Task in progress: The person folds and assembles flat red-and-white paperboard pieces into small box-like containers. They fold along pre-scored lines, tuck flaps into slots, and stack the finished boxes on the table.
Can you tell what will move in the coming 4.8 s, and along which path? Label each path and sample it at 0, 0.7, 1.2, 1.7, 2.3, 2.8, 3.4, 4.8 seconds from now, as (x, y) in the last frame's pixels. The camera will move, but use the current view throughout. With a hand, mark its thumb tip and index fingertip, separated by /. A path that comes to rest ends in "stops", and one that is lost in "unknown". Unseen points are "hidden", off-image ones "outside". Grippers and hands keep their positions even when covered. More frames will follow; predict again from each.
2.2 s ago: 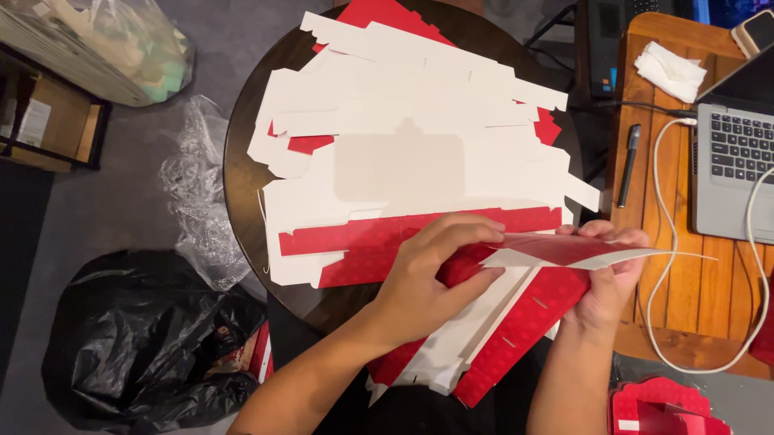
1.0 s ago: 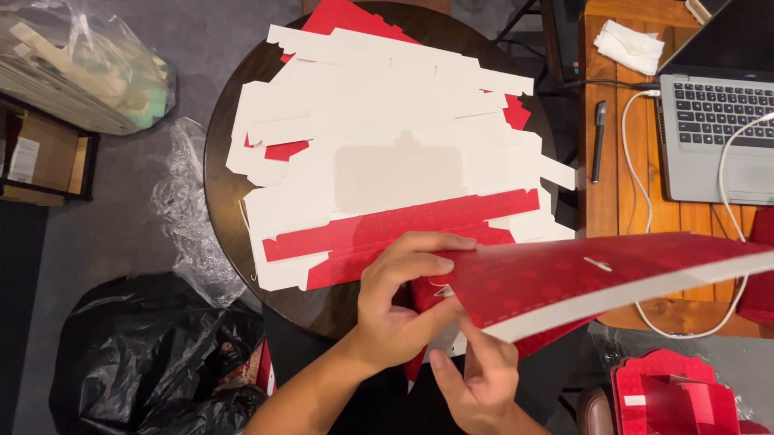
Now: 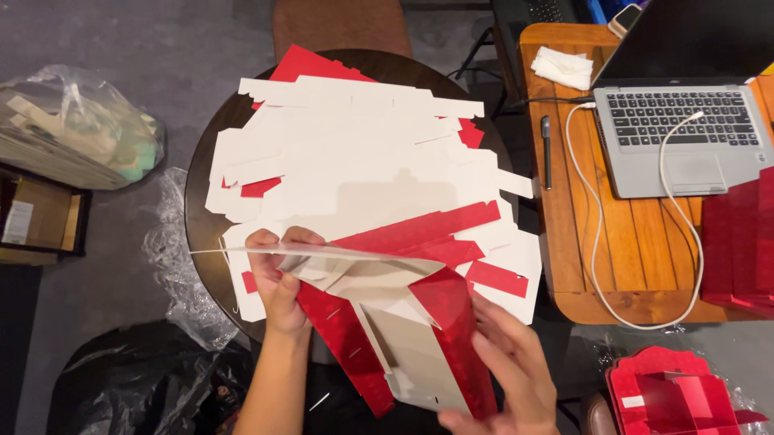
partly folded red-and-white paperboard box: (393, 317) (403, 320) (405, 288) (410, 291) (424, 287) (470, 263) (602, 357) (565, 338)
left hand: (291, 280)/(276, 238) (320, 272)/(305, 231) (344, 218)/(333, 189) (371, 222)/(361, 205) (400, 243)/(383, 192) (448, 316)/(409, 241) (548, 402)/(576, 329) (524, 384)/(532, 302)
right hand: (446, 407)/(481, 338) (444, 318)/(470, 264) (462, 238)/(484, 201) (470, 229)/(483, 214) (496, 218)/(505, 189) (567, 398)/(620, 329) (616, 405)/(621, 422) (573, 352)/(544, 362)

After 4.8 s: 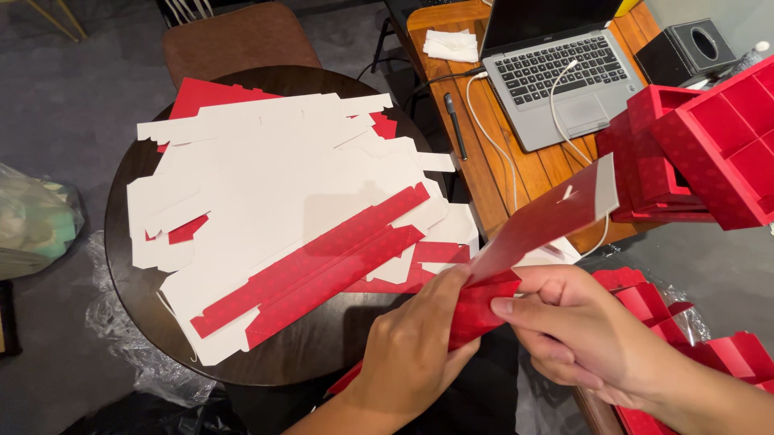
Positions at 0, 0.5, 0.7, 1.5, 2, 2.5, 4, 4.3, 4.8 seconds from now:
partly folded red-and-white paperboard box: (496, 290) (487, 288) (482, 289) (451, 248) (405, 261) (381, 268) (371, 301) (358, 301) (348, 294)
left hand: (475, 341)/(458, 268) (471, 337)/(448, 263) (470, 341)/(445, 266) (422, 307)/(360, 234) (348, 288)/(299, 227) (323, 261)/(287, 224) (296, 227)/(283, 216) (280, 233)/(279, 226) (241, 262)/(249, 250)
right hand: (505, 301)/(485, 317) (501, 298)/(481, 302) (498, 297)/(490, 314) (608, 268)/(590, 233) (517, 221)/(512, 166) (446, 204)/(443, 184) (408, 200)/(408, 192) (389, 215)/(393, 199) (363, 270)/(398, 217)

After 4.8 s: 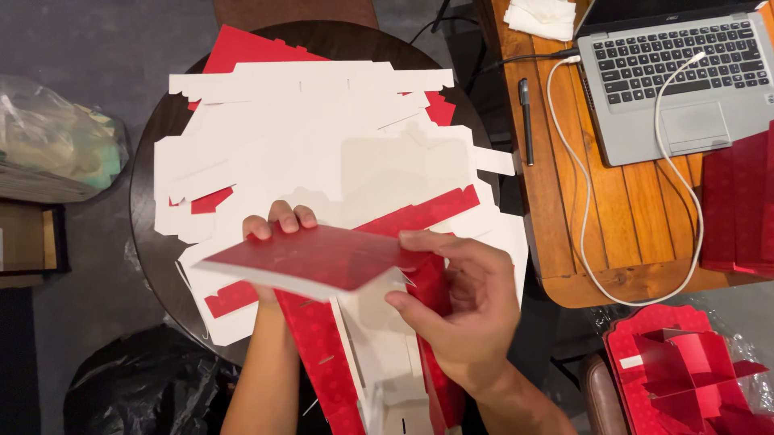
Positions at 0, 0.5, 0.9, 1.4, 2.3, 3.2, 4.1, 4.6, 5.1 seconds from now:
partly folded red-and-white paperboard box: (369, 314) (372, 317) (368, 297) (315, 345) (315, 346) (318, 337) (332, 341) (324, 318) (317, 310)
left hand: (258, 252)/(269, 240) (274, 252)/(256, 219) (405, 371)/(399, 361) outside/(370, 390) (357, 406)/(362, 383) (360, 391)/(363, 369) (380, 387)/(363, 377) (416, 370)/(389, 318) (408, 352)/(390, 332)
right hand: (389, 295)/(442, 245) (425, 264)/(430, 242) (449, 276)/(456, 255) (384, 377)/(443, 377) (429, 365)/(381, 322) (417, 360)/(387, 323) (414, 317)/(378, 282) (412, 327)/(386, 272) (405, 321)/(380, 275)

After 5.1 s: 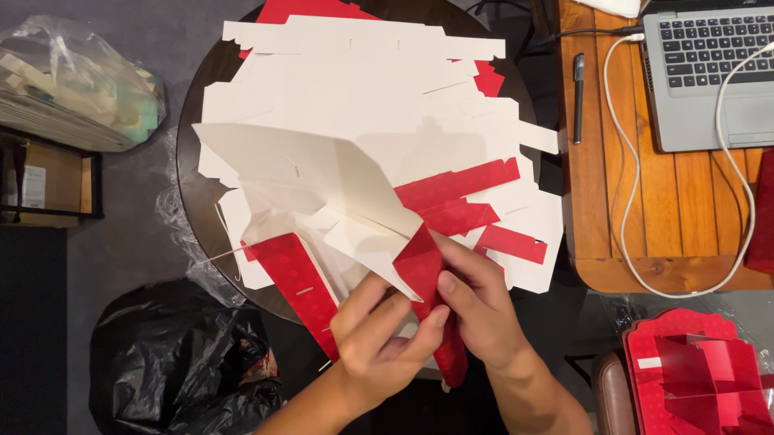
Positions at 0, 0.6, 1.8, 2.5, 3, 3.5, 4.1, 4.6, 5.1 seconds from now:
partly folded red-and-white paperboard box: (357, 254) (360, 243) (371, 225) (375, 225) (381, 229) (379, 224) (383, 226) (389, 232) (408, 229)
left hand: (444, 302)/(429, 279) (445, 301)/(382, 252) (442, 258)/(426, 244) (441, 262)/(433, 244) (467, 293)/(448, 264) (448, 290)/(409, 229) (436, 287)/(430, 245) (479, 313)/(469, 256) (400, 290)/(384, 261)
right hand: (441, 274)/(417, 232) (444, 280)/(451, 215) (447, 243)/(456, 196) (453, 259)/(469, 207) (469, 289)/(454, 224) (444, 288)/(475, 188) (439, 261)/(474, 196) (488, 227)/(497, 168) (473, 233)/(509, 170)

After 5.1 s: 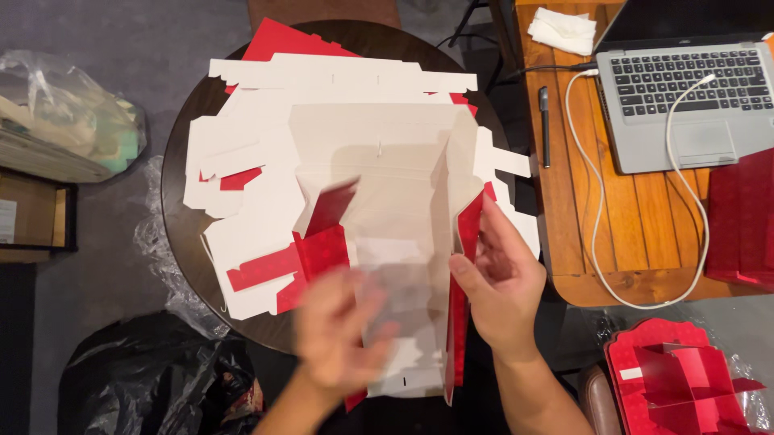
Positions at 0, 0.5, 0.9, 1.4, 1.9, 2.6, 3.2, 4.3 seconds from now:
partly folded red-and-white paperboard box: (393, 254) (385, 265) (383, 292) (382, 301) (380, 305) (359, 315) (354, 322) (357, 312)
left hand: (387, 315)/(371, 286) (328, 287)/(290, 219) (314, 293)/(295, 239) (302, 298)/(234, 255) (370, 294)/(370, 276) (392, 295)/(397, 275) (400, 294)/(403, 274) (400, 283)/(404, 265)
right hand: (455, 256)/(485, 196) (446, 283)/(469, 226) (445, 285)/(459, 239) (442, 291)/(457, 256) (439, 300)/(457, 260) (436, 342)/(455, 284) (430, 353)/(445, 293) (424, 350)/(437, 284)

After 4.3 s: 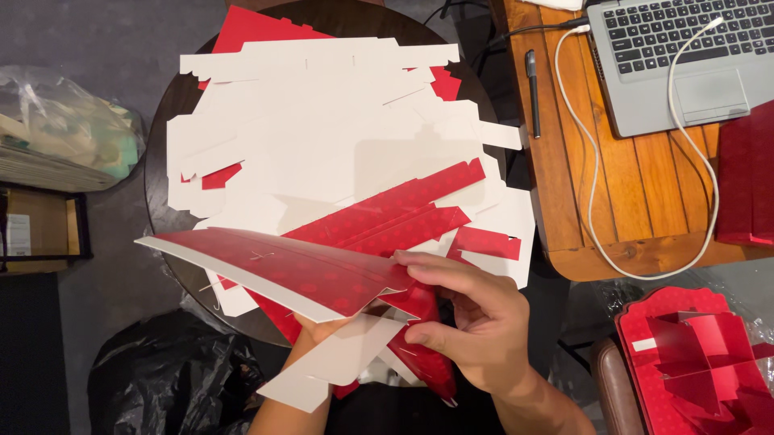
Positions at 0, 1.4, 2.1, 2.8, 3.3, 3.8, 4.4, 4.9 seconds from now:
partly folded red-and-white paperboard box: (339, 304) (367, 289) (409, 250) (402, 258) (395, 275) (388, 270) stops
left hand: (387, 271)/(389, 253) (379, 366)/(362, 356) (375, 204)/(343, 142) (325, 172)/(333, 152) (334, 180)/(331, 180) (342, 177)/(319, 149) (353, 169)/(345, 174) (352, 175)/(344, 175)
right hand: (404, 340)/(414, 271) (445, 247)/(457, 216) (490, 157)/(481, 151) (491, 151)/(494, 140) (436, 165)/(435, 163) (425, 164)/(437, 149) (405, 171)/(415, 166) (400, 173)/(391, 160)

